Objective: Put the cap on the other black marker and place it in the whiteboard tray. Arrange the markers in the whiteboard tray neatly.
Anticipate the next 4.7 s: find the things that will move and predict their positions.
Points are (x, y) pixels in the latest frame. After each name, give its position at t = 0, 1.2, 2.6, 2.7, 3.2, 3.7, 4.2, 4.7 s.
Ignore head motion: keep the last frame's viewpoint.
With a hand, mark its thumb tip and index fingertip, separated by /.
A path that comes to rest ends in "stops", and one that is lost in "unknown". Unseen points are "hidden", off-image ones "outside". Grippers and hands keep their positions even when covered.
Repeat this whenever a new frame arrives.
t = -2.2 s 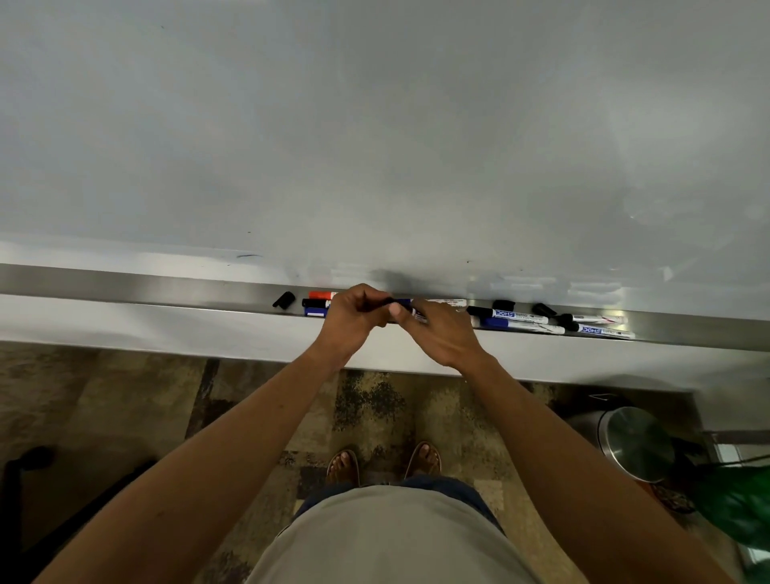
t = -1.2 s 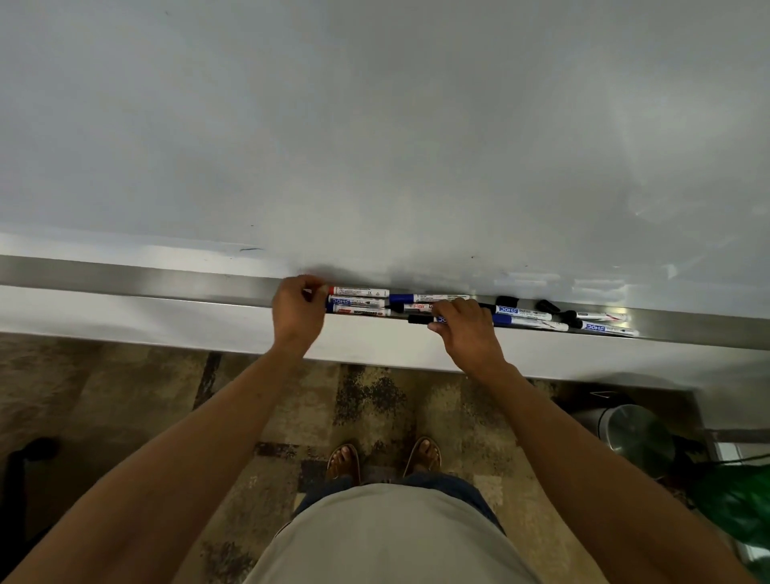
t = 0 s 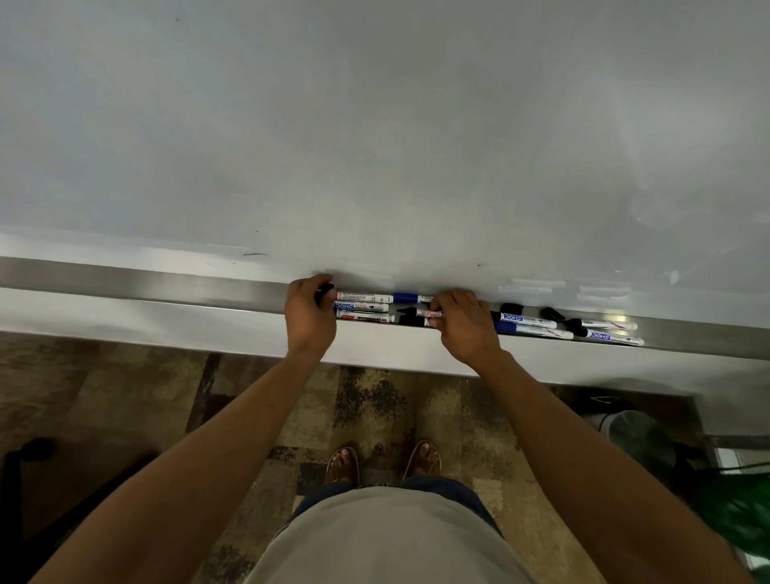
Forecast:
black marker cap: (324, 289) (411, 316) (420, 317) (418, 310) (415, 296) (407, 301) (405, 301) (400, 300)
blue-capped marker: (422, 299) (422, 299) (422, 299) (422, 299) (422, 299) (430, 312) (433, 313) (425, 312)
left hand: (328, 288)/(328, 276) (408, 300)/(390, 310) (416, 304)/(413, 310) (414, 297)/(411, 305) (389, 334)/(377, 292) (380, 345)/(368, 299) (365, 329)/(334, 289) (367, 335)/(340, 294)
right hand: (436, 322)/(437, 311) (440, 328)/(433, 313) (438, 329)/(439, 311) (455, 331)/(440, 308) (467, 326)/(447, 300) (461, 338)/(440, 306) (429, 340)/(447, 306) (415, 345)/(437, 306)

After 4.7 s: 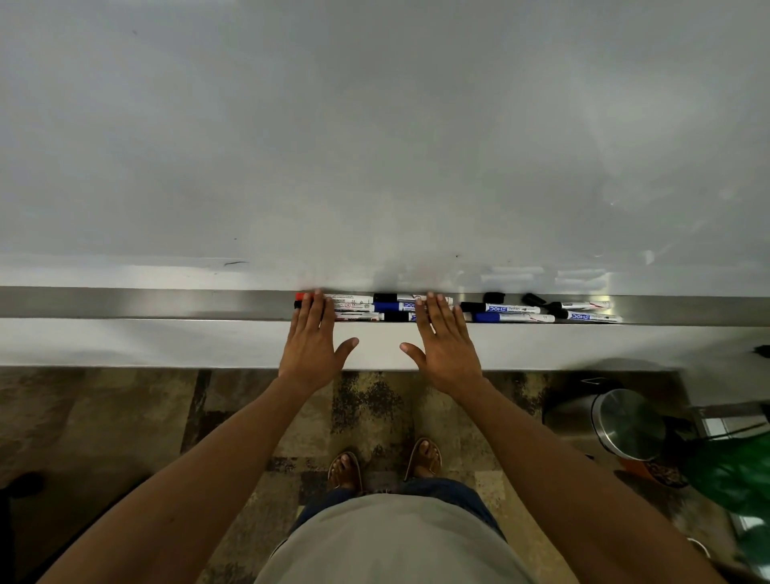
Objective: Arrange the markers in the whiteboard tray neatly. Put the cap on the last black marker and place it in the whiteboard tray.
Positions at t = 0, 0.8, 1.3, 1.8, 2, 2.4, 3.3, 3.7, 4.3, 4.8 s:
black whiteboard marker: (579, 306) (579, 306) (579, 306) (579, 306) (579, 306) (579, 306) (579, 306) (579, 306) (578, 299) (562, 303)
black marker cap: (493, 297) (493, 297) (493, 297) (493, 297) (493, 297) (493, 297) (493, 297) (492, 299) (492, 296) (519, 296)
left hand: (355, 335)/(325, 297) (312, 302)/(307, 297) (309, 298)/(311, 296) (315, 303)/(312, 297) (354, 307)/(347, 289) (463, 332)/(461, 305) (500, 314)/(502, 296) (485, 321)/(501, 301) (488, 314)/(509, 299) (533, 300)/(535, 286)
right hand: (403, 340)/(422, 300) (419, 313)/(442, 290) (426, 307)/(443, 287) (447, 311)/(455, 293) (482, 321)/(484, 306) (527, 338)/(532, 319) (564, 323)/(562, 307) (589, 332)/(584, 316) (581, 328)/(579, 313) (577, 311)/(566, 295)

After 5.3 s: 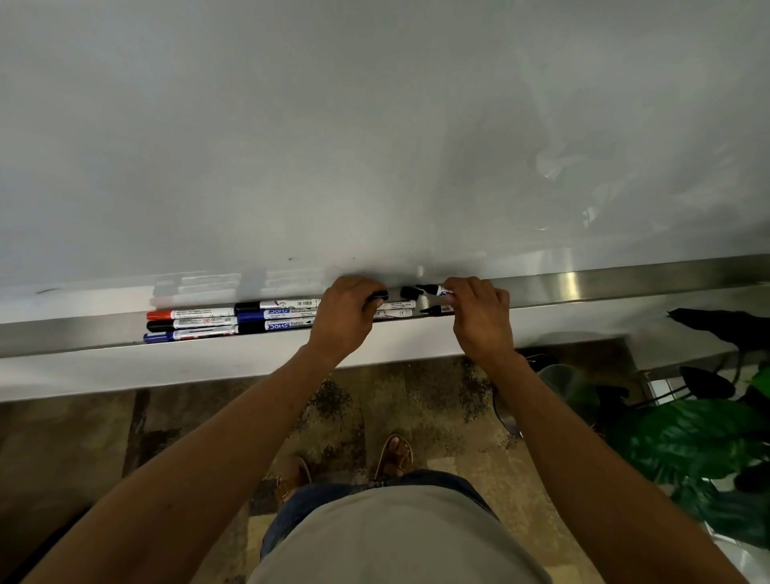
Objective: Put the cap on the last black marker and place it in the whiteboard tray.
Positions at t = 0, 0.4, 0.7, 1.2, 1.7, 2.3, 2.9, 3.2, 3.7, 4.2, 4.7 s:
black whiteboard marker: (448, 290) (460, 298) (461, 301) (461, 299) (462, 297) (451, 295) (440, 293) (433, 304) (416, 309) (398, 307) (364, 309)
black marker cap: (379, 295) hidden hidden hidden hidden (413, 289) (405, 290) (402, 302) (385, 306) (368, 310) (331, 311)
black marker cap: (409, 293) (412, 293) (409, 291) hidden hidden hidden hidden hidden hidden (383, 296) hidden
left hand: (377, 298)/(384, 293) (376, 307)/(395, 291) (391, 312)/(407, 296) (399, 299)/(411, 289) (400, 298)/(407, 291) (406, 293)/(411, 282) (400, 299)/(407, 283) (404, 305)/(412, 288) (395, 322)/(397, 311) (368, 312)/(370, 305) (329, 316)/(332, 304)
right hand: (462, 306)/(449, 286) (470, 310)/(463, 294) (473, 313)/(464, 296) (474, 311)/(465, 295) (473, 309)/(466, 292) (465, 308)/(453, 288) (452, 304)/(438, 287) (421, 298)/(425, 300) (387, 309)/(419, 333) (388, 319)/(394, 297) (386, 321)/(383, 298)

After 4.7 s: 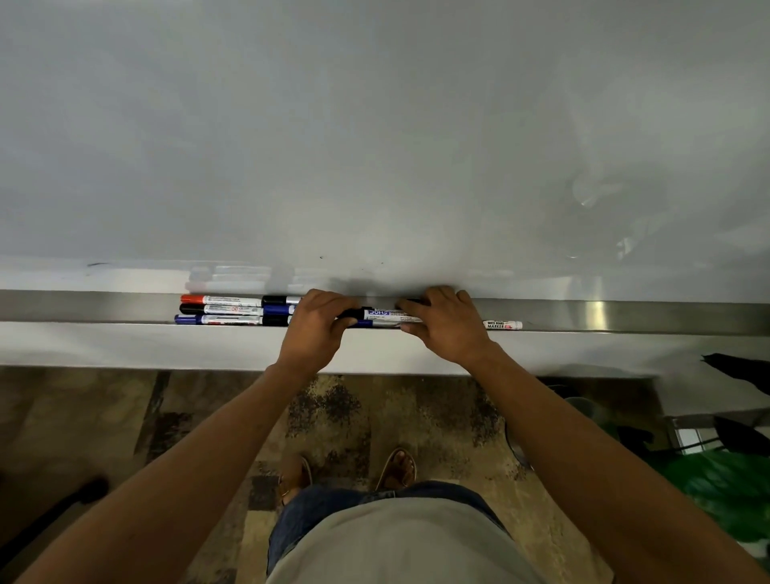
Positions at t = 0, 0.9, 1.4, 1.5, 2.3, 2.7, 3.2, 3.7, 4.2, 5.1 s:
black whiteboard marker: (385, 315) (399, 304) stops
black whiteboard marker: (496, 325) (485, 327) (486, 326) (486, 326) (426, 316) (370, 320) (346, 329) (393, 328) (450, 324) (477, 329)
black marker cap: (354, 313) (370, 302) stops
black marker cap: hidden hidden hidden hidden (398, 319) (371, 308) (378, 312) (408, 321) (436, 313) (444, 324)
left hand: (351, 317)/(356, 306) (354, 312)/(362, 303) (393, 324)/(393, 322) (400, 328)/(400, 325) (404, 322)/(410, 306) (372, 319)/(370, 303) (382, 320)/(383, 305) (397, 331)/(401, 311) (387, 333)/(384, 303) (388, 345)/(371, 309)
right hand: (406, 329)/(406, 306) (456, 322)/(463, 311) (467, 334)/(463, 318) (466, 334)/(462, 320) (403, 320)/(411, 309) (408, 305)/(410, 313) (376, 310)/(391, 319) (389, 315)/(407, 323) (449, 324)/(445, 307) (463, 332)/(458, 317)

